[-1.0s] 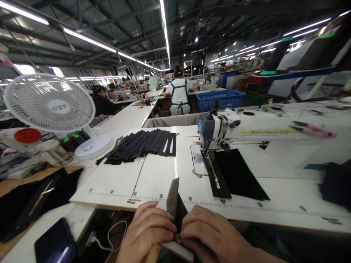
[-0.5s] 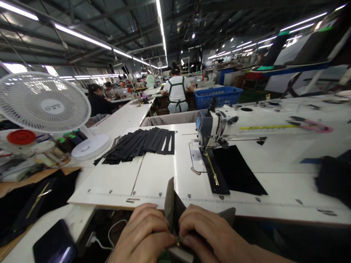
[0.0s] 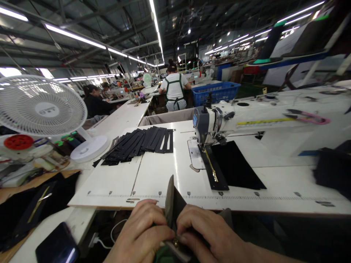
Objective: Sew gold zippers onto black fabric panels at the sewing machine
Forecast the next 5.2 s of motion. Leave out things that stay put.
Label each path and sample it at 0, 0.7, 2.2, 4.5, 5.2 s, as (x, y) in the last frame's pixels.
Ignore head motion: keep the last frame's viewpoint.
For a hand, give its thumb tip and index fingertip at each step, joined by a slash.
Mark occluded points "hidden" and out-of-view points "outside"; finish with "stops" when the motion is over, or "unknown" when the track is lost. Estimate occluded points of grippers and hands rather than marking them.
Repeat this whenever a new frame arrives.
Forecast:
olive green fabric piece with gold zipper: (174, 243) (180, 249) (176, 242) (173, 230) (180, 237)
left hand: (164, 242)/(178, 240) (172, 220)/(172, 222) (161, 205)/(168, 207) (158, 228)/(154, 194) (168, 201)/(176, 197)
right hand: (184, 231)/(181, 242) (178, 211)/(177, 208) (173, 203)/(178, 191) (172, 200)/(163, 199) (174, 200)/(178, 191)

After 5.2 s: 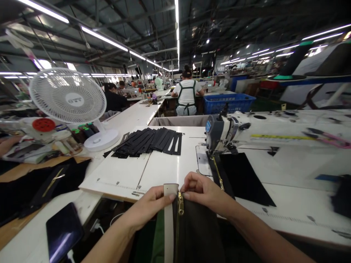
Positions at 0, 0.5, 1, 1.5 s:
olive green fabric piece with gold zipper: (185, 230) (179, 233) (183, 233) (182, 222)
right hand: (183, 196)/(186, 189) (179, 212)/(178, 193) (185, 179)/(186, 192) (184, 198)/(184, 199)

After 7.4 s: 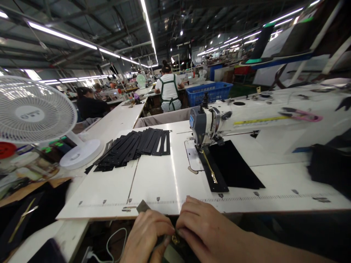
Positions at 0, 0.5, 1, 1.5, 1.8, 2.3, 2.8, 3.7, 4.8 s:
olive green fabric piece with gold zipper: (173, 250) (175, 248) (175, 247) (176, 246) (175, 248) (176, 249) (178, 250) (184, 245) (180, 247)
right hand: (182, 229)/(178, 240) (185, 223)/(179, 233) (185, 223)/(181, 232) (184, 222)/(182, 231) (179, 226)/(177, 227) (178, 228)/(181, 231) (182, 233)/(182, 236) (177, 207)/(178, 215) (175, 197)/(173, 199)

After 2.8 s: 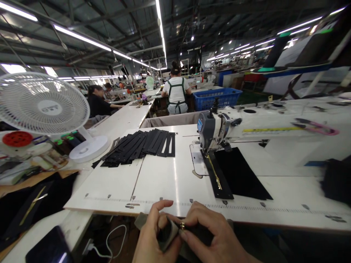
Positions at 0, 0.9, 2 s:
left hand: (178, 235)/(171, 205) (181, 220)/(174, 190) (176, 209)/(173, 192)
right hand: (186, 233)/(186, 235) (181, 206)/(182, 215) (180, 197)/(178, 199)

